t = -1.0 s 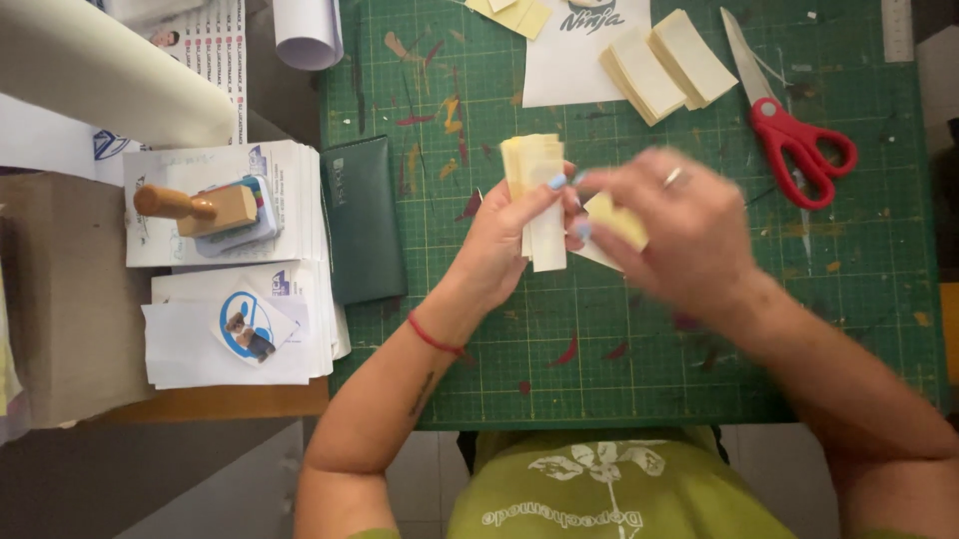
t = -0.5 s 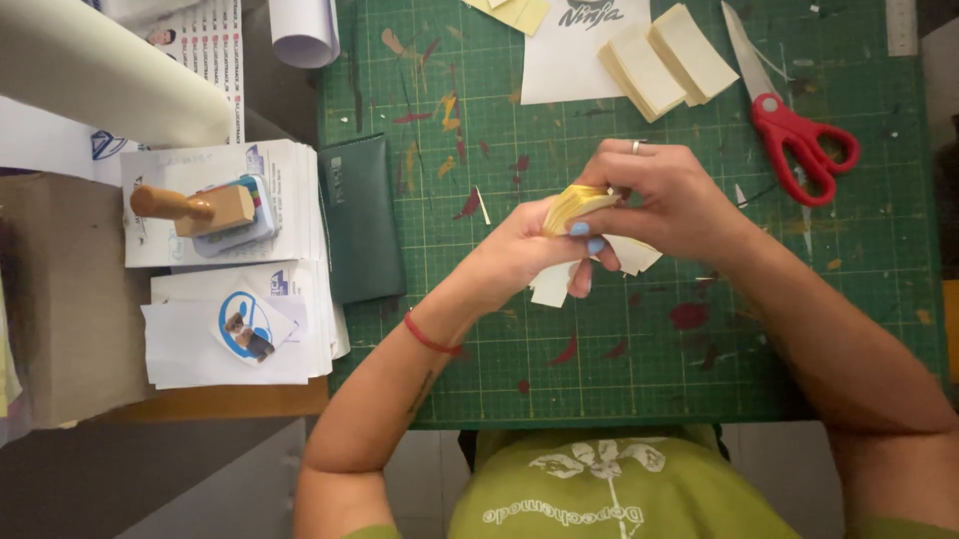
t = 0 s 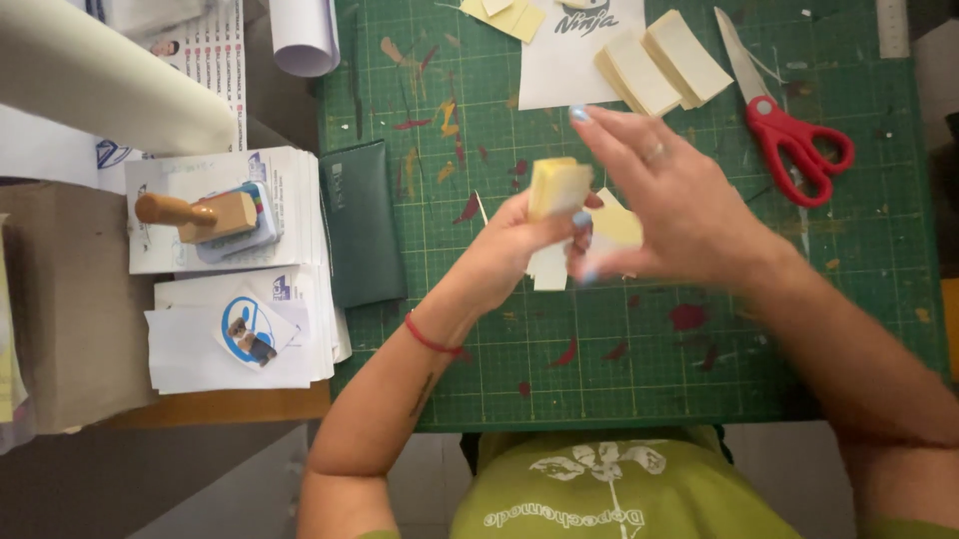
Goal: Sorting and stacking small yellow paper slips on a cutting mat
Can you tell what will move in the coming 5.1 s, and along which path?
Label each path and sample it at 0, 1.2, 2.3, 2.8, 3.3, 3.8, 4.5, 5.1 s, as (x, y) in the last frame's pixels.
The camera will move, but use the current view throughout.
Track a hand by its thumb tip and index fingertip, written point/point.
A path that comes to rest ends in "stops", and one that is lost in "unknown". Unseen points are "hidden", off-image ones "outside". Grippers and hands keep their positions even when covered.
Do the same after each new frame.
stack of yellow paper slips: (556, 202) (510, 204) (535, 201) (542, 208) (541, 206) (544, 208) (545, 207) (551, 201)
single yellow paper slip: (616, 228) (616, 228) (619, 213) (620, 216) (622, 240) (630, 243) (622, 244) (650, 239)
left hand: (584, 218)/(597, 206) (537, 168)/(557, 193) (561, 180)/(570, 178) (572, 205)/(575, 185) (571, 205)/(573, 186) (574, 205)/(577, 187) (575, 205)/(574, 182) (583, 199)/(579, 182)
right hand: (574, 278)/(577, 121) (512, 233)/(546, 248) (639, 251)/(641, 199) (648, 260)/(646, 215) (654, 289)/(638, 263) (668, 275)/(657, 233) (641, 286)/(633, 249) (655, 249)/(648, 216)

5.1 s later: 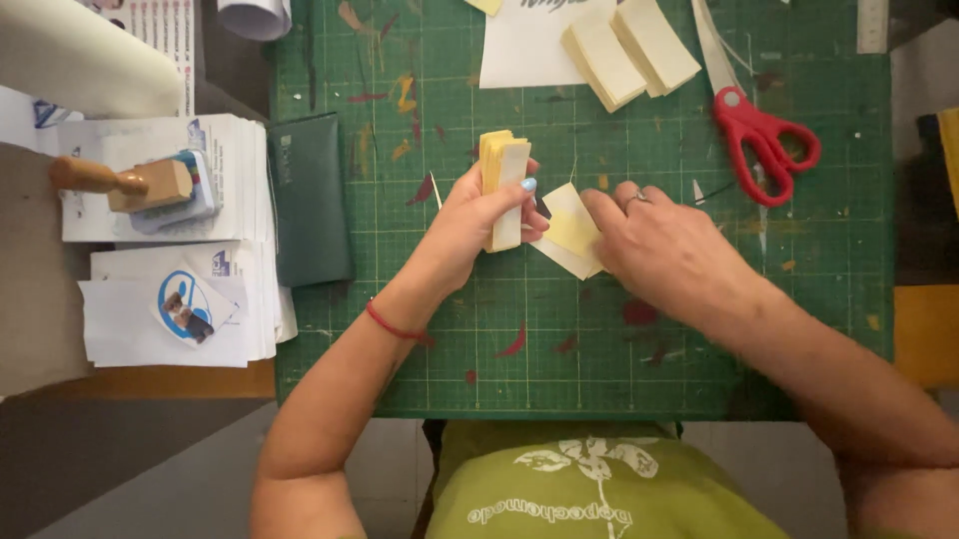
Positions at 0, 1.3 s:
single yellow paper slip: (578, 231) (585, 210)
right hand: (609, 241)/(603, 206) (603, 240)/(582, 193)

